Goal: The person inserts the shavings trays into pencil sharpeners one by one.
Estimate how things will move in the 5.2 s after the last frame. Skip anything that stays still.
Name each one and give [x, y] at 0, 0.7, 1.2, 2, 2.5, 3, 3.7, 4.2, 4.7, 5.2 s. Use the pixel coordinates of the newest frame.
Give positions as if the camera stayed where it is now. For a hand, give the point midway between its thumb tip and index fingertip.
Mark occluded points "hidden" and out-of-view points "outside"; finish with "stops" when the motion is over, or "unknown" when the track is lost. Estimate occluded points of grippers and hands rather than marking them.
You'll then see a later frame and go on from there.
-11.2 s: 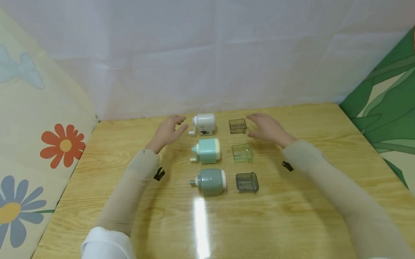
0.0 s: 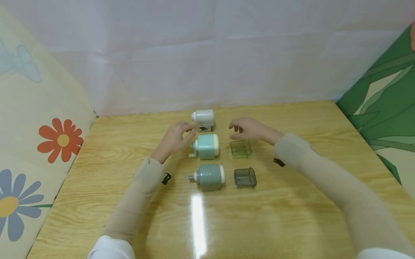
transparent green shavings tray: [241, 149] [241, 149] [241, 149] [235, 149] [232, 149] [229, 150] [226, 150] stops
left hand: [205, 131] [211, 143] stops
right hand: [238, 133] [256, 148] [255, 149] [249, 150] [245, 150] [242, 151] [239, 151] [238, 151] stops

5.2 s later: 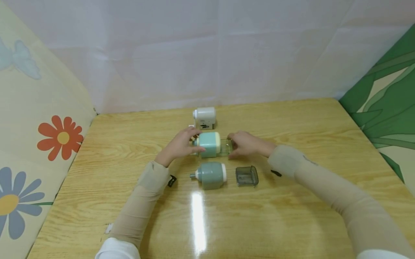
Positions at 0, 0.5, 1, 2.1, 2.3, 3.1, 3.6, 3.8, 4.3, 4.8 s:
right hand: [236, 148] [234, 149] [233, 150] [229, 151] [226, 150] [226, 151] [225, 150] [226, 148] [233, 147] [242, 151]

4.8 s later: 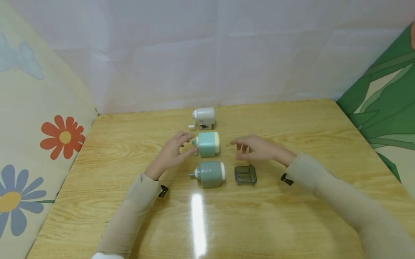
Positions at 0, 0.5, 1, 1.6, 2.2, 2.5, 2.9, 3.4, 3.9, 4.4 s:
transparent dark gray shavings tray: [245, 175] [245, 175] [245, 175] [245, 175] [244, 176] [243, 175] [241, 176] [240, 176] [237, 176] [236, 177]
left hand: [204, 143] [210, 164] [217, 172] stops
right hand: [241, 150] [253, 168] [260, 175] [259, 176] [257, 176] [256, 177] [254, 177] [252, 177] [250, 178] [248, 178]

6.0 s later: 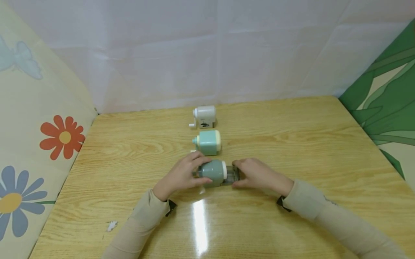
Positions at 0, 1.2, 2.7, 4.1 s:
right hand: [241, 177] [239, 175] [235, 177] [233, 179]

